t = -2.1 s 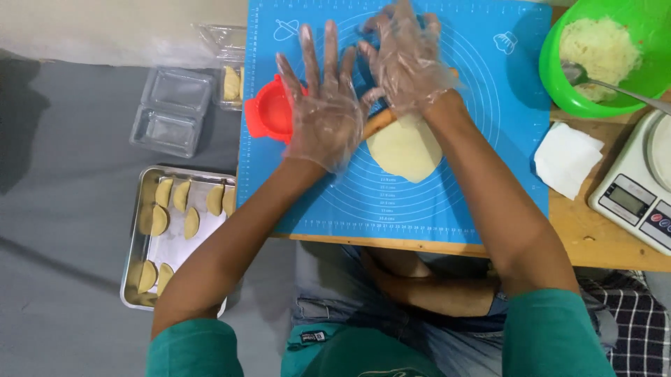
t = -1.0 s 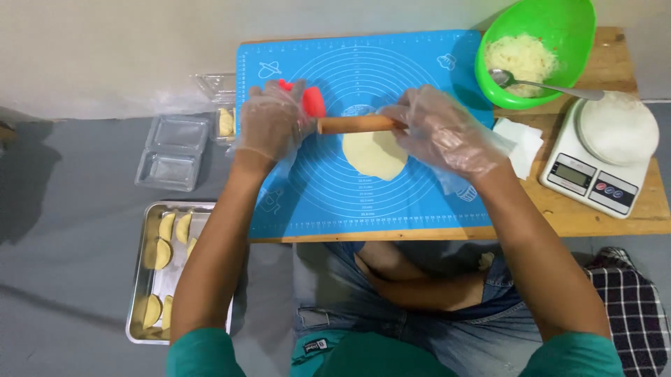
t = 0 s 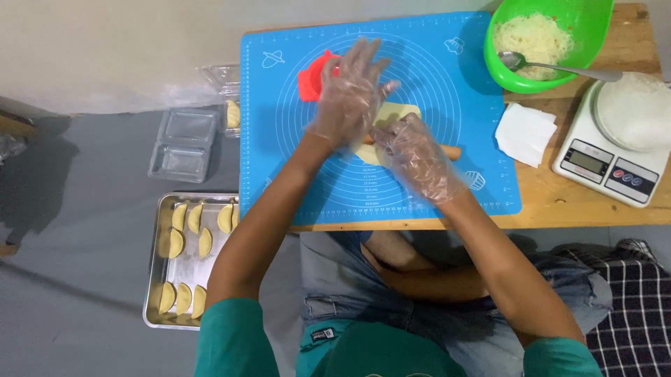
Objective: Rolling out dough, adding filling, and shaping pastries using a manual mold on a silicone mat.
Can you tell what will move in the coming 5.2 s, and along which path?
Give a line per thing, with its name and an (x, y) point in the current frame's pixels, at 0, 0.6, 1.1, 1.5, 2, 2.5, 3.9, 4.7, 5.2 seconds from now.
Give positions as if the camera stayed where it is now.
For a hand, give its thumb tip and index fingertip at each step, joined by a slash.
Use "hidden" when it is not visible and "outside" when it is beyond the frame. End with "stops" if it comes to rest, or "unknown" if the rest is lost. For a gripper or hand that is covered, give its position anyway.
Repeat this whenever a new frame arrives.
wooden rolling pin: (388, 140) (386, 160) (418, 165) (457, 115) (459, 105) stops
red pastry mold: (327, 79) (334, 83) (334, 83) (334, 83) (333, 81) (342, 73) (318, 179) stops
left hand: (393, 85)/(386, 62) (382, 130)/(375, 87) (328, 114)/(322, 113) (361, 126)/(363, 119) (370, 98)/(360, 78) (357, 99)/(341, 62) (396, 120)/(413, 93) (403, 119)/(411, 106) (402, 111)/(402, 89)
right hand: (381, 145)/(367, 132) (390, 176)/(372, 158) (440, 184)/(417, 166) (444, 132)/(456, 117) (437, 120)/(434, 123) (432, 113)/(430, 122) (420, 116)/(417, 117) (423, 108)/(418, 114) (405, 114)/(406, 118)

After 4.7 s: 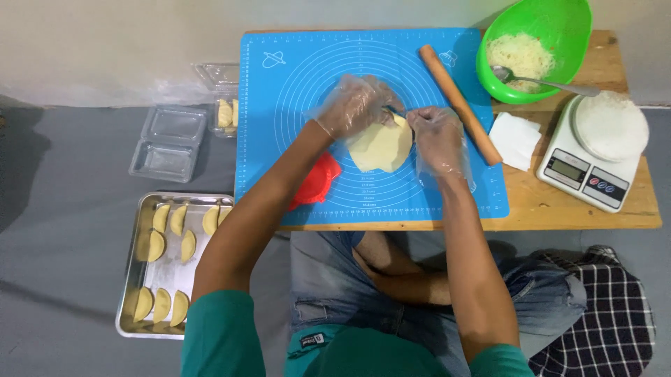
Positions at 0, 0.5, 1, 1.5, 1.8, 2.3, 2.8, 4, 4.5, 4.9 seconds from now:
red pastry mold: (309, 179) (309, 179) (309, 179) (309, 179) (309, 179) (309, 179) (309, 179) (345, 204) (399, 214) (402, 216)
flat dough round: (380, 140) (376, 142) (373, 133) (323, 180) (314, 177) (307, 175) (309, 177) (347, 201) (409, 211) (412, 215)
left hand: (392, 123)/(400, 111) (393, 115)/(393, 94) (352, 129)/(358, 123) (301, 162)/(306, 155) (291, 162)/(294, 158) (287, 162)/(276, 159) (255, 159)/(256, 169) (292, 163)/(349, 173) (357, 184)/(403, 193) (360, 193)/(401, 196)
right hand: (412, 114)/(406, 119) (396, 118)/(397, 122) (398, 111)/(397, 111) (344, 153)/(340, 146) (333, 155)/(328, 155) (324, 153)/(326, 154) (337, 144)/(343, 150) (370, 179)/(377, 161) (407, 238)/(404, 208) (417, 233)/(424, 210)

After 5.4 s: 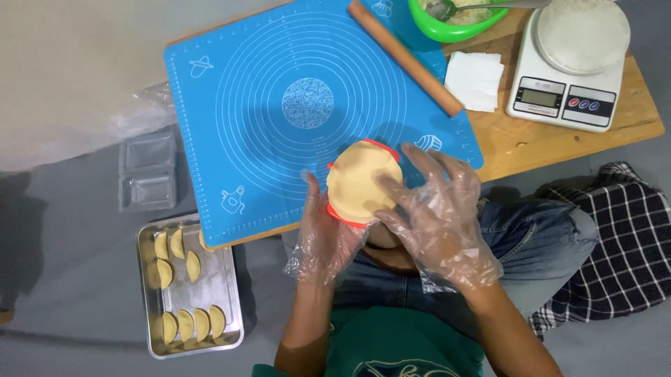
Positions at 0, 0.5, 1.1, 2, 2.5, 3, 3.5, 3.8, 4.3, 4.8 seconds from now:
red pastry mold: (364, 185) (364, 184) (365, 186) (368, 188) (372, 188) (377, 191) (375, 187) (374, 185) stops
left hand: (303, 175)/(356, 163) (298, 174)/(356, 162) (297, 177)/(357, 167) (300, 176)/(362, 168) (303, 176)/(368, 167) (308, 176)/(371, 171) (303, 176)/(368, 164) (304, 178)/(367, 165) (301, 181)/(366, 163) (298, 182)/(362, 161)
right hand: (372, 211)/(381, 182) (358, 229)/(361, 191) (347, 230)/(349, 194) (346, 217)/(351, 163) (342, 220)/(340, 172) (352, 221)/(348, 166) (367, 213)/(375, 164) (370, 211)/(381, 169) (384, 201)/(394, 159) (372, 216)/(380, 181)

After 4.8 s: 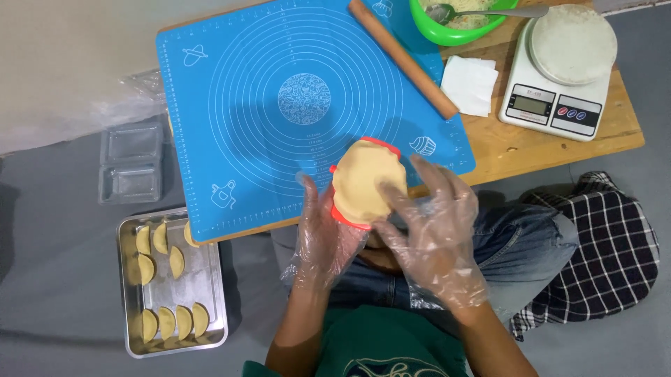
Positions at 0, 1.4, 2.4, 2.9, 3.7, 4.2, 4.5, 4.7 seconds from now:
red pastry mold: (368, 184) (368, 185) (360, 36) (363, 44) (377, 55) stops
flat dough round: (369, 182) (370, 183) (361, 29) (364, 40) (378, 51) stops
metal spoon: (485, 13) (485, 13) outside outside (498, 14) (495, 24) (486, 15) (498, 17)
left hand: (300, 180)/(363, 161) (302, 178)/(368, 166) outside/(357, 0) (326, 15)/(352, 24) (344, 31)/(365, 35) (345, 39)/(366, 42) stops
right hand: (373, 216)/(382, 182) (355, 221)/(363, 165) outside outside/(497, 4) (512, 10)/(497, 24) (497, 19)/(481, 33) (431, 52)/(478, 1) (453, 44)/(495, 14)

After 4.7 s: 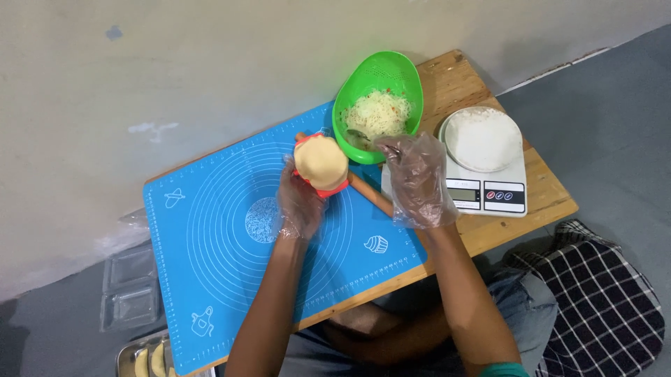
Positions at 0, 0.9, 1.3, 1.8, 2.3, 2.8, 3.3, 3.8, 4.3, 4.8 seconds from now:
metal spoon: (382, 145) (395, 148) (403, 144) (408, 133) (421, 105) (422, 103) (393, 111) (348, 149) (345, 162) (356, 153)
left hand: (287, 157)/(309, 151) (293, 155)/(315, 151) (292, 156)/(313, 151) (278, 155)/(306, 150) (272, 162)/(299, 154) (271, 160)/(300, 153) (273, 156)/(298, 153) (274, 152)/(303, 154) stops
right hand: (361, 161)/(379, 142) (398, 138)/(391, 145) (425, 138)/(409, 136) (431, 128)/(420, 126) (450, 103)/(445, 105) (451, 103)/(445, 105) (427, 106)/(420, 107) (374, 136)/(366, 144) (352, 149)/(347, 159) (368, 141)/(363, 154)

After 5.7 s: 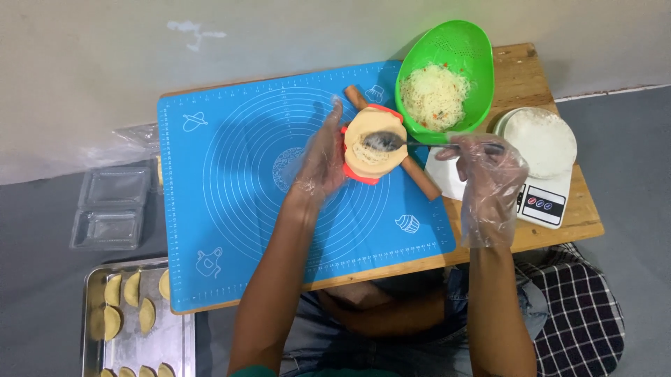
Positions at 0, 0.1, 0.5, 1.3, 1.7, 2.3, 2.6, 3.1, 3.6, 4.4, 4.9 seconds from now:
red pastry mold: (373, 145) (373, 144) (364, 128) (405, 162) (437, 216) (458, 244) (442, 275) (430, 285) (431, 299) (420, 278) (398, 278)
flat dough round: (375, 141) (375, 141) (367, 124) (407, 157) (441, 220) (462, 244) (445, 274) (432, 282) (433, 300) (422, 277) (394, 281)
metal spoon: (429, 146) (432, 145) (481, 123) (448, 118) stops
left hand: (333, 99)/(359, 117) (333, 98)/(359, 116) (326, 94)/(345, 101) (355, 137)/(378, 125) (426, 201)/(432, 203) (466, 249)/(444, 261) (472, 263)/(472, 214) (437, 252)/(452, 233) (431, 281)/(422, 252) (410, 272)/(394, 242) (339, 223)/(382, 242)
right hand: (459, 130)/(453, 148) (467, 130)/(459, 143) (513, 125)/(512, 127) (449, 207)/(443, 203) (459, 232)/(459, 226) (462, 259)/(475, 232) (462, 269)/(452, 235) (396, 295)/(433, 264) (418, 300)/(438, 280) (459, 268)/(425, 259) (405, 304)/(428, 274)

